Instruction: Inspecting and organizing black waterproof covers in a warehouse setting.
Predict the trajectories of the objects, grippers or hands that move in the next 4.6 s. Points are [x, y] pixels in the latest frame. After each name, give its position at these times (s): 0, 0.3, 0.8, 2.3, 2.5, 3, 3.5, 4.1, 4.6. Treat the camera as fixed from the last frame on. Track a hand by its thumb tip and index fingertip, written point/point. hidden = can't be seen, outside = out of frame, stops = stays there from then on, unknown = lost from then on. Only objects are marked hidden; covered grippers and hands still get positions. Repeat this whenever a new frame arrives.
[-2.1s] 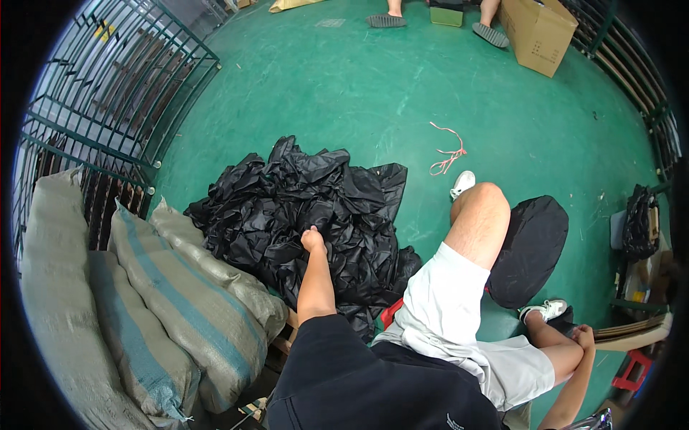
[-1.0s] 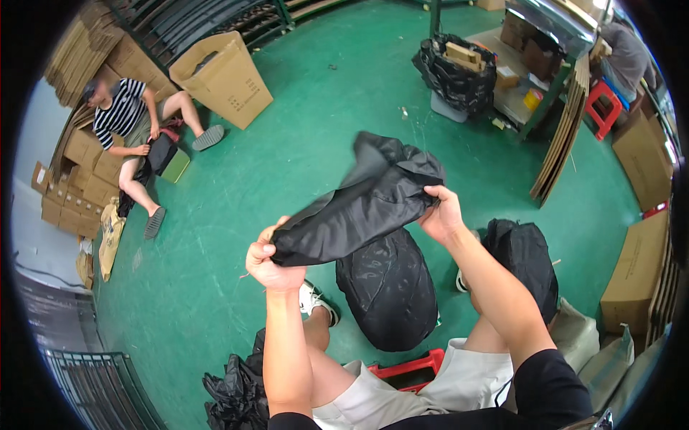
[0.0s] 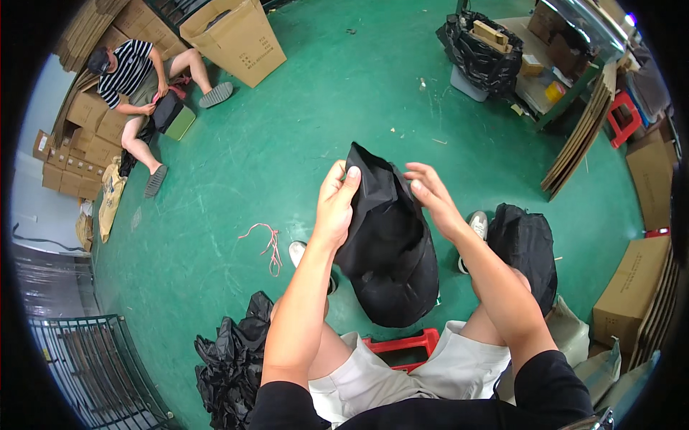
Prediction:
black waterproof cover: [381, 206] [377, 204] [390, 207] [415, 217] [413, 205] [434, 187] [413, 186] [402, 188] [385, 188]
left hand: [356, 167]/[365, 172] [352, 168]/[373, 168] [355, 196]/[359, 187] [357, 191]/[374, 189] [357, 193]/[373, 188] [376, 202]/[394, 181] [329, 182]/[357, 172] [334, 186]/[346, 176] [326, 172]/[351, 163]
right hand: [413, 186]/[415, 164] [399, 207]/[392, 186] [450, 169]/[432, 161] [493, 212]/[437, 181] [492, 207]/[449, 185] [495, 175]/[478, 162] [486, 159]/[466, 148] [482, 159]/[459, 151] [453, 159]/[440, 163]

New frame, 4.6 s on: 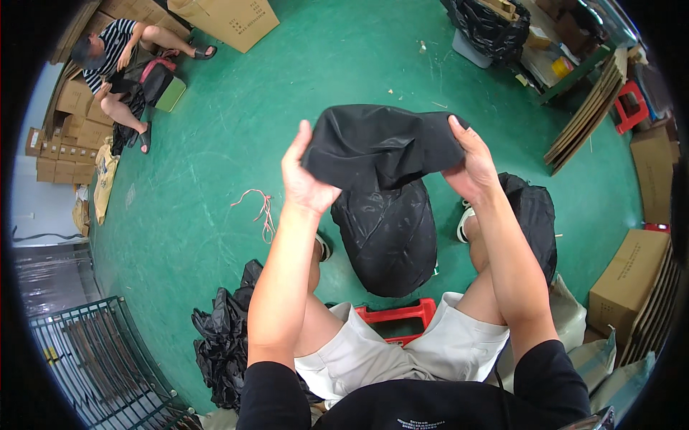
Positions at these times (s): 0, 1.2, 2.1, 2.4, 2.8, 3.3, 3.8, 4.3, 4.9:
black waterproof cover: [379, 146] [351, 82] [381, 201] [371, 197] [382, 201] [380, 205] [378, 202] [383, 202] [383, 207]
left hand: [314, 129]/[342, 119] [299, 65]/[307, 70] [363, 250]/[367, 257] [340, 235]/[345, 246] [334, 202]/[338, 212] [340, 219]/[341, 225] [353, 249]/[352, 257] [366, 254]/[356, 263] [379, 220]/[355, 205]
right hand: [455, 118]/[441, 121] [399, 53]/[387, 55] [421, 235]/[421, 237] [416, 232]/[414, 232] [425, 238]/[422, 244] [424, 245]/[424, 249] [423, 243]/[432, 248] [428, 237]/[433, 238] [433, 242]/[434, 241]

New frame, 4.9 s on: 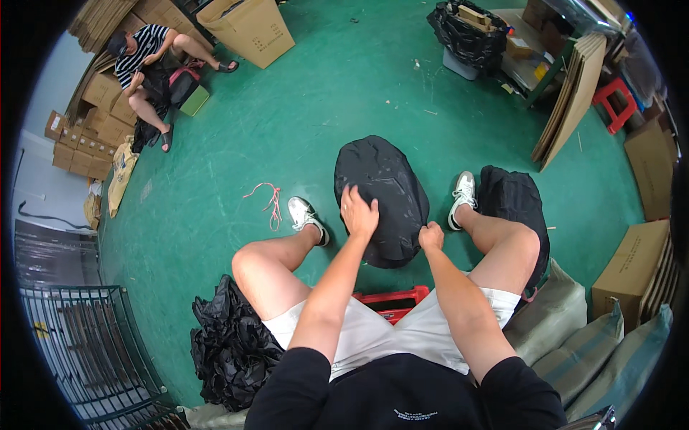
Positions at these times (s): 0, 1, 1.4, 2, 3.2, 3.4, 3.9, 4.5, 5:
black waterproof cover: hidden hidden hidden [275, 352] [181, 227] [229, 154] [376, 141] [391, 128] [377, 135]
left hand: [374, 201]/[353, 186] [418, 262]/[415, 232] [293, 258]/[286, 243] [276, 358]/[275, 367] [166, 241]/[172, 241] [190, 169]/[199, 162] [362, 124]/[369, 129] [380, 130]/[368, 120] [353, 130]/[352, 125]
right hand: [425, 227]/[426, 228] [441, 204]/[449, 205] [489, 185]/[493, 184] [500, 195]/[507, 198] [452, 185]/[456, 184] [413, 168]/[411, 165] [393, 123]/[390, 115] [397, 130]/[394, 113] [381, 135]/[391, 124]

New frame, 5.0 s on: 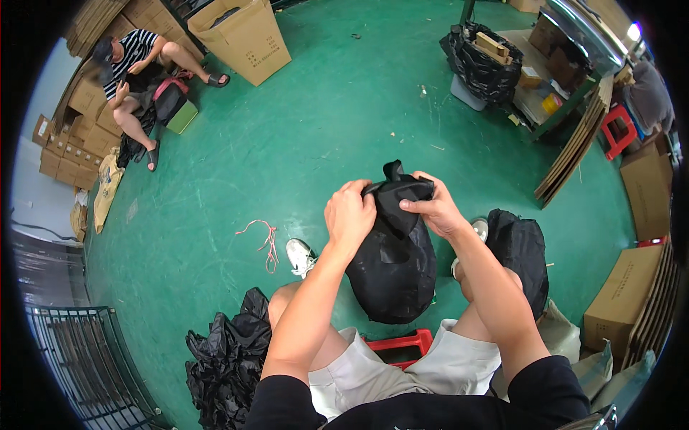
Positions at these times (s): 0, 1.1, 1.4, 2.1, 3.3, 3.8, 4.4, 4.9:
black waterproof cover: [396, 201] [387, 190] [405, 191] [388, 216] [419, 300] [387, 384] [398, 389] [368, 294]
left hand: [367, 191]/[365, 183] [333, 166]/[356, 171] [376, 185]/[374, 187] [347, 172]/[370, 182] [374, 285]/[382, 261] [328, 350]/[336, 352] [317, 339]/[342, 338] [241, 234]/[271, 225]
right hand: [403, 205]/[414, 192] [434, 181]/[430, 166] [442, 184]/[430, 163] [417, 205]/[406, 200] [447, 287]/[453, 262] [448, 381]/[436, 359] [466, 390]/[421, 364] [473, 312]/[423, 267]

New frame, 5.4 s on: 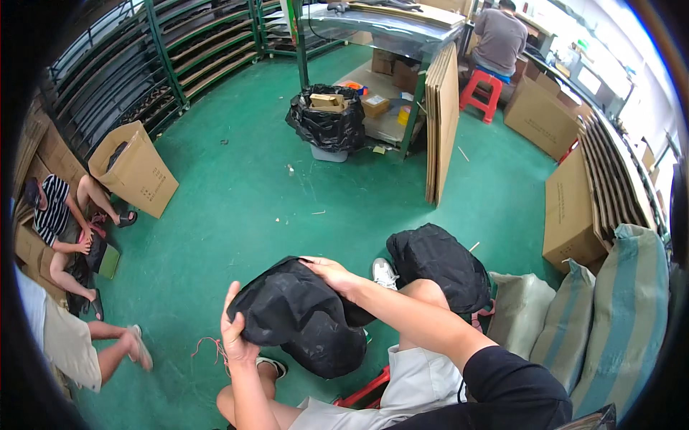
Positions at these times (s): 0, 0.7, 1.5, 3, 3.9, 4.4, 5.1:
black waterproof cover: [289, 303] [299, 280] [282, 281] [270, 279] [254, 269] [305, 306] [305, 311]
left hand: [241, 314]/[238, 283] [227, 307]/[234, 279] [229, 301]/[234, 286] [223, 301]/[205, 291] [216, 288]/[211, 277] [271, 329]/[277, 331] [311, 343]/[309, 349]
right hand: [302, 261]/[290, 259] [353, 214]/[330, 222] [337, 233]/[311, 237] [314, 239]/[304, 235] [289, 239]/[283, 238] [341, 298]/[347, 294] [345, 302]/[353, 299]

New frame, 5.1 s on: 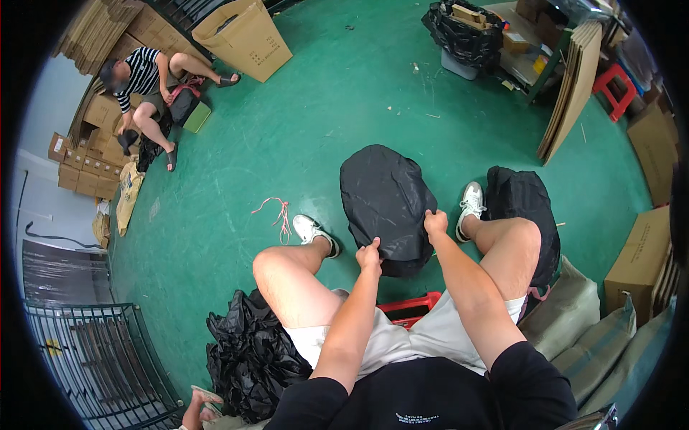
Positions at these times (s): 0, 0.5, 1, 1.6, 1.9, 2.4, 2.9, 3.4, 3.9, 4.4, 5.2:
black waterproof cover: hidden hidden hidden hidden hidden hidden hidden hidden hidden [323, 368] [254, 356]
left hand: [377, 235]/[371, 242] [382, 243]/[382, 249] [387, 254]/[385, 262] [401, 291]/[395, 294] [413, 287]/[405, 292] [405, 285]/[398, 291] [410, 279]/[404, 286] [406, 277]/[397, 280] [256, 327]/[255, 329] [338, 360]/[338, 363] [218, 352]/[219, 348]
right hand: [427, 210]/[436, 211] [427, 220]/[436, 222] [429, 234]/[433, 239] [411, 420]/[415, 420] outside outside outside [396, 361]/[395, 353] [522, 193]/[528, 192] [532, 201]/[537, 209] [525, 199]/[529, 200]

